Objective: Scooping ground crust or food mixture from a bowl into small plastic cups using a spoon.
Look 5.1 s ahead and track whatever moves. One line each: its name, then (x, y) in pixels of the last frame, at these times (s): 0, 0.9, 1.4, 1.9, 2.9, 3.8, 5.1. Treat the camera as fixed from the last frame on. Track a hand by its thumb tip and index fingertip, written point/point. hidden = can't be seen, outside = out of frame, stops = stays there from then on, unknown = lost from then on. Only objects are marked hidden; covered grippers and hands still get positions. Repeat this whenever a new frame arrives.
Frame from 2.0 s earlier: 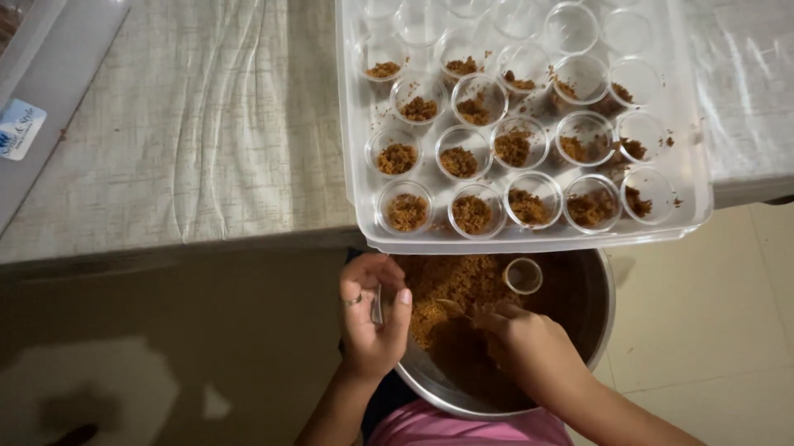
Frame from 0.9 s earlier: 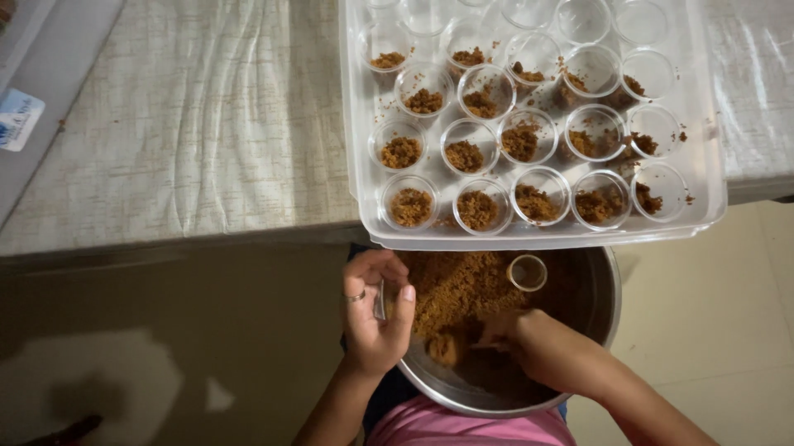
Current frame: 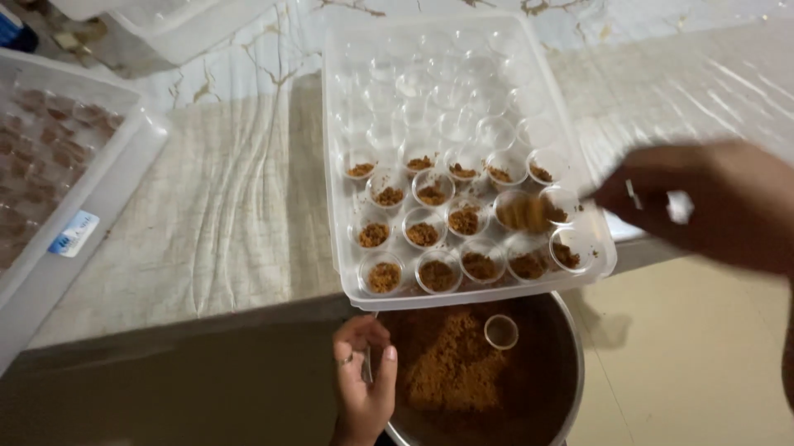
metal spoon: (564, 204) (479, 104) (552, 203) (476, 355) (463, 389) (505, 376) (514, 111)
right hand: (601, 220)/(584, 207) (491, 103)/(505, 106) (580, 222)/(573, 208) (511, 393)/(487, 366) (494, 408)/(455, 387) (549, 390)/(518, 372) (540, 125)/(537, 114)

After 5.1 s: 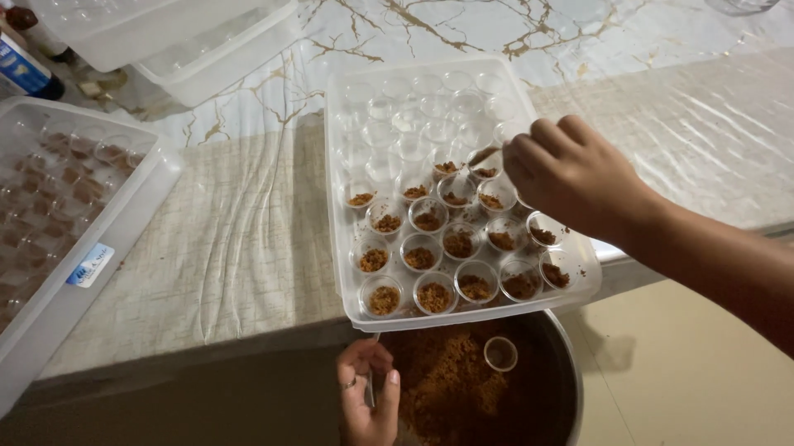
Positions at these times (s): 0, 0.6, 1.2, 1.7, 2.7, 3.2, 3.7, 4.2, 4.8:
metal spoon: (494, 150) (499, 397) (500, 410) (483, 430) (520, 400) (602, 213) (525, 151) (599, 196) hidden
right hand: (518, 162)/(515, 153) (549, 403)/(526, 378) (521, 435)/(511, 426) (504, 442)/(486, 432) (565, 413)/(538, 398) (645, 227)/(626, 214) (557, 133)/(564, 139) (622, 225)/(617, 214) (493, 373)/(478, 351)

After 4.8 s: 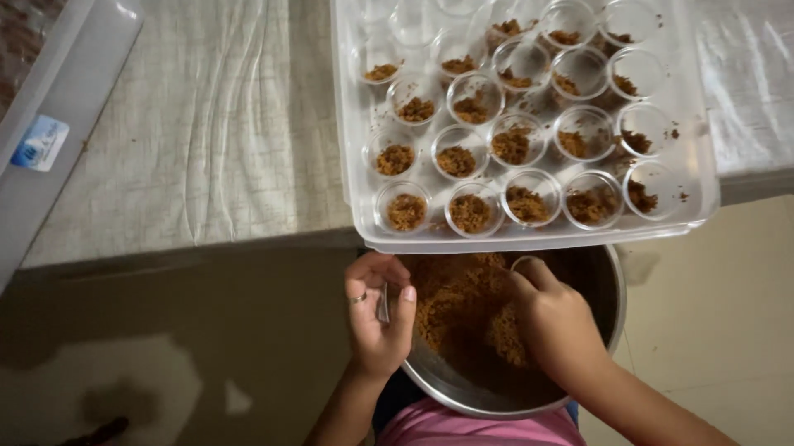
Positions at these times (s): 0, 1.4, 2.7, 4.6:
metal spoon: hidden (585, 323) outside (641, 268)
steel bowl of crumb mixture: (505, 312) (495, 318) (501, 323) (573, 361)
left hand: (411, 289)/(388, 257) (403, 288)/(381, 255) (407, 286)/(386, 253) (145, 209)/(116, 188)
right hand: (523, 305)/(509, 280) (639, 323)/(604, 311) outside (661, 296)/(673, 277)

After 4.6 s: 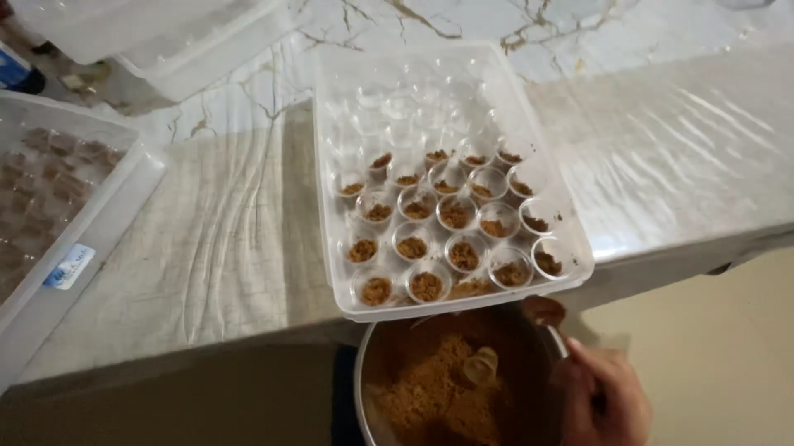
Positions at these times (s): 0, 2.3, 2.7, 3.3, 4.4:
metal spoon: (556, 337) hidden (508, 341) (519, 396) (449, 344)

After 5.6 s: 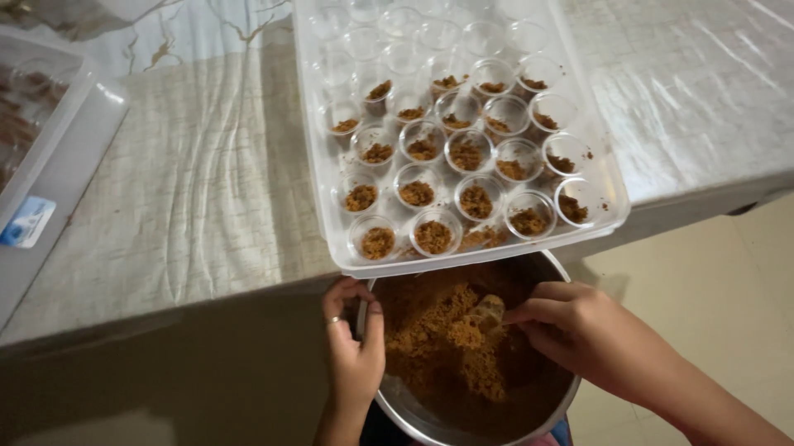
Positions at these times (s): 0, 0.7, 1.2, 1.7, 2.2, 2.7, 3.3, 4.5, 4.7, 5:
metal spoon: (494, 325) (510, 314) (513, 210) (345, 32) (312, 23) (391, 205) (445, 327) (467, 360) (459, 396) (463, 389)
steel bowl of crumb mixture: (474, 343) (470, 347) (458, 343) (445, 345) (441, 344) (452, 330) (442, 343) (432, 346) stops
left hand: (376, 306)/(356, 283) (372, 305)/(354, 283) (365, 303)/(352, 280) (364, 305)/(348, 283) (366, 305)/(350, 282) (361, 296)/(336, 270) (361, 305)/(339, 278) stops
right hand: (534, 339)/(510, 319) (550, 330)/(527, 312) (558, 226)/(527, 205) (368, 17)/(370, 19) (329, 13)/(342, 12) unknown

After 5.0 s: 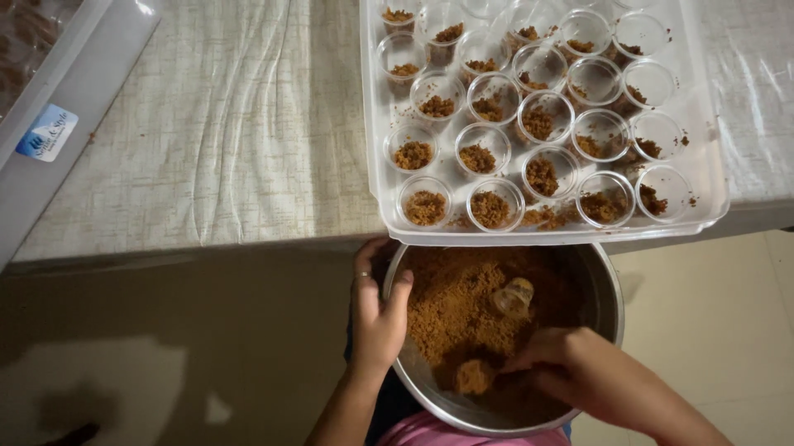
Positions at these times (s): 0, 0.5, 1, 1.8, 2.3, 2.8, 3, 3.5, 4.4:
metal spoon: (499, 372) (488, 355) (531, 352) outside outside (526, 255) (532, 342) (493, 283) (502, 361)
steel bowl of crumb mixture: (502, 325) (502, 323) (500, 321) (497, 293) (503, 292) (500, 307) (497, 320) stops
right hand: (540, 383)/(504, 362) (524, 371)/(489, 349) (596, 367)/(550, 348) outside outside unknown

